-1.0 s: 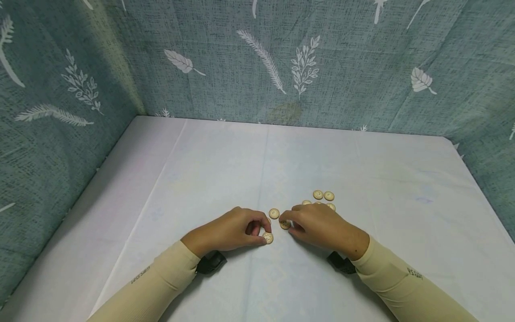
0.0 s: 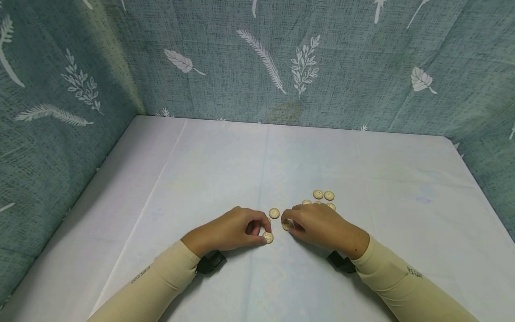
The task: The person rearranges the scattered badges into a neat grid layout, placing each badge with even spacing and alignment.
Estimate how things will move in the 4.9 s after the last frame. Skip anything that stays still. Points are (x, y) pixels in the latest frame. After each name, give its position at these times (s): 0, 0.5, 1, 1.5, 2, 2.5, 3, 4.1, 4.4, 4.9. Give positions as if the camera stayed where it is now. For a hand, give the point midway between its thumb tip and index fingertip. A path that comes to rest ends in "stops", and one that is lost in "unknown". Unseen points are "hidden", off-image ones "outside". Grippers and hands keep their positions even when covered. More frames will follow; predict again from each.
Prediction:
round cream badge: (287, 225) (287, 226) (289, 226) (289, 226) (289, 223) (290, 220) (291, 219) (294, 213) (294, 210) (297, 206)
right hand: (281, 226) (282, 225) (284, 224) (283, 224) (283, 223) (283, 219) (285, 217) (287, 211) (287, 209) (290, 206)

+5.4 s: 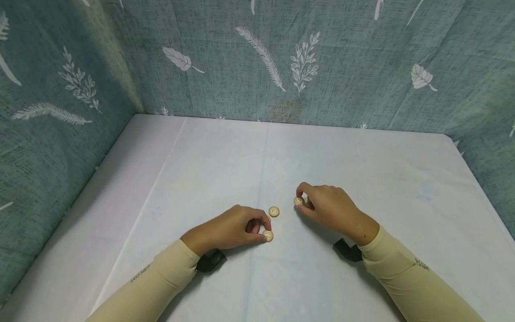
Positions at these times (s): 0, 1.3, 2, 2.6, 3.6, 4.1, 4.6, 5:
round cream badge: (299, 202) (308, 191) stops
right hand: (292, 202) (301, 191) (299, 191) (299, 192) (294, 192) (288, 198) (280, 208) (277, 213)

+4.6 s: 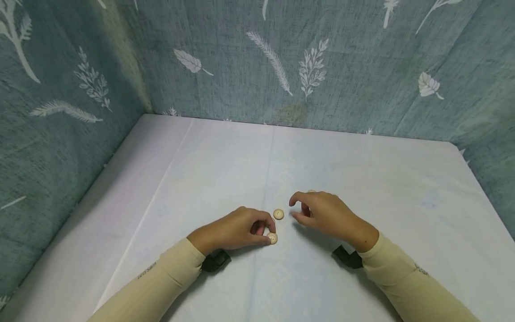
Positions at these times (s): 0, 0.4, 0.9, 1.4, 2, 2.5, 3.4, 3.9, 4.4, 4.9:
round cream badge: (278, 215) (278, 215) (278, 215) (278, 214) (279, 215) (279, 215) (283, 217) (285, 217) (286, 219) (288, 221)
right hand: (286, 210) (282, 215) (279, 219) (276, 224) (274, 223) (273, 223) (278, 220) stops

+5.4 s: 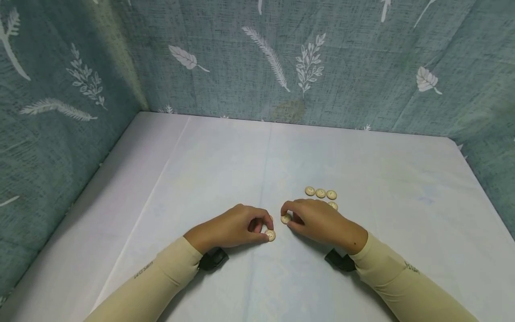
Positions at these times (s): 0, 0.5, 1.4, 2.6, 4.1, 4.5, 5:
round cream badge: (286, 219) (287, 220) (289, 222) (301, 210) (311, 197) (311, 195) (311, 192)
right hand: (279, 220) (279, 220) (282, 221) (293, 209) (303, 197) stops

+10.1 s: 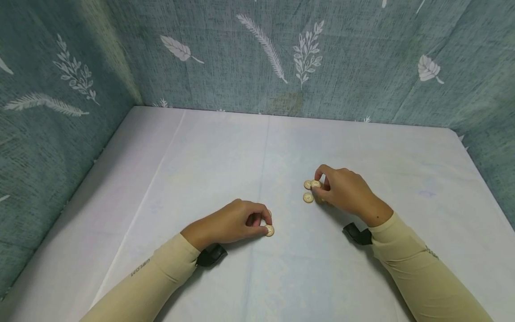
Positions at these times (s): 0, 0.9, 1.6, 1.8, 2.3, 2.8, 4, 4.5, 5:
round cream badge: (316, 185) (320, 182) (325, 181) (326, 179) (329, 177) stops
right hand: (309, 186) (313, 183) (318, 180) (319, 180) (321, 178) stops

